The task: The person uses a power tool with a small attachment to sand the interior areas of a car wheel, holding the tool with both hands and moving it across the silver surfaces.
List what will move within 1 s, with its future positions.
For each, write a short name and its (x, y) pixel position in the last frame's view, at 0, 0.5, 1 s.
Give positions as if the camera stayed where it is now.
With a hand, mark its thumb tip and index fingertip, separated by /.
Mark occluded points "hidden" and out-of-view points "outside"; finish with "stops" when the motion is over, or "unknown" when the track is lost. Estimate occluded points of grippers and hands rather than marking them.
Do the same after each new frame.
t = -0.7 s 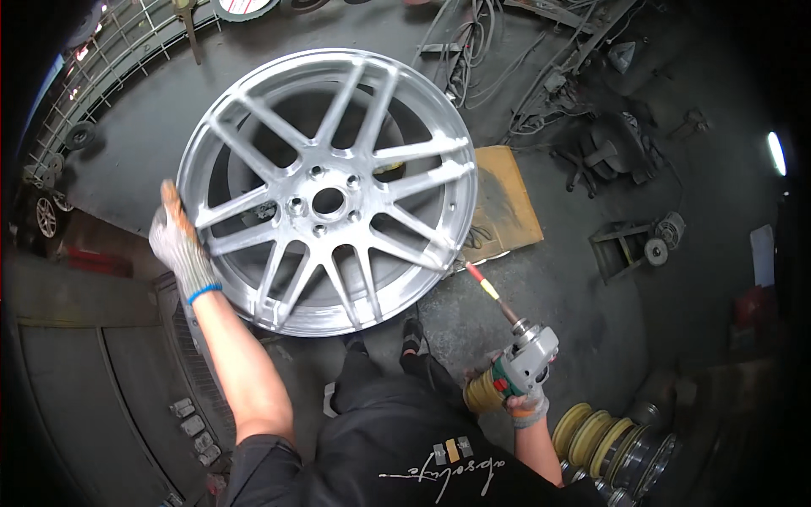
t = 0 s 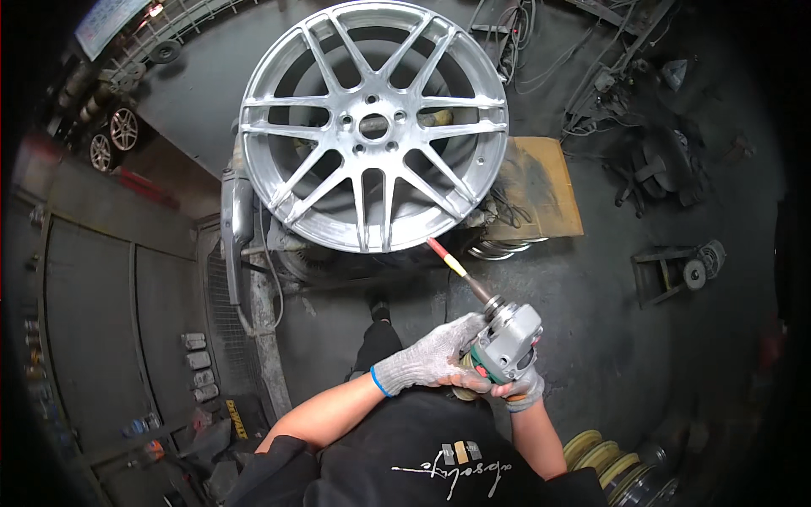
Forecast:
power grinder with red sanding tip: (504, 340) (503, 388) (511, 344)
left hand: (479, 391)/(495, 329) (488, 433)/(507, 393) (495, 397)/(511, 346)
right hand: (492, 396)/(494, 320) (496, 441)/(489, 370) (506, 400)/(496, 345)

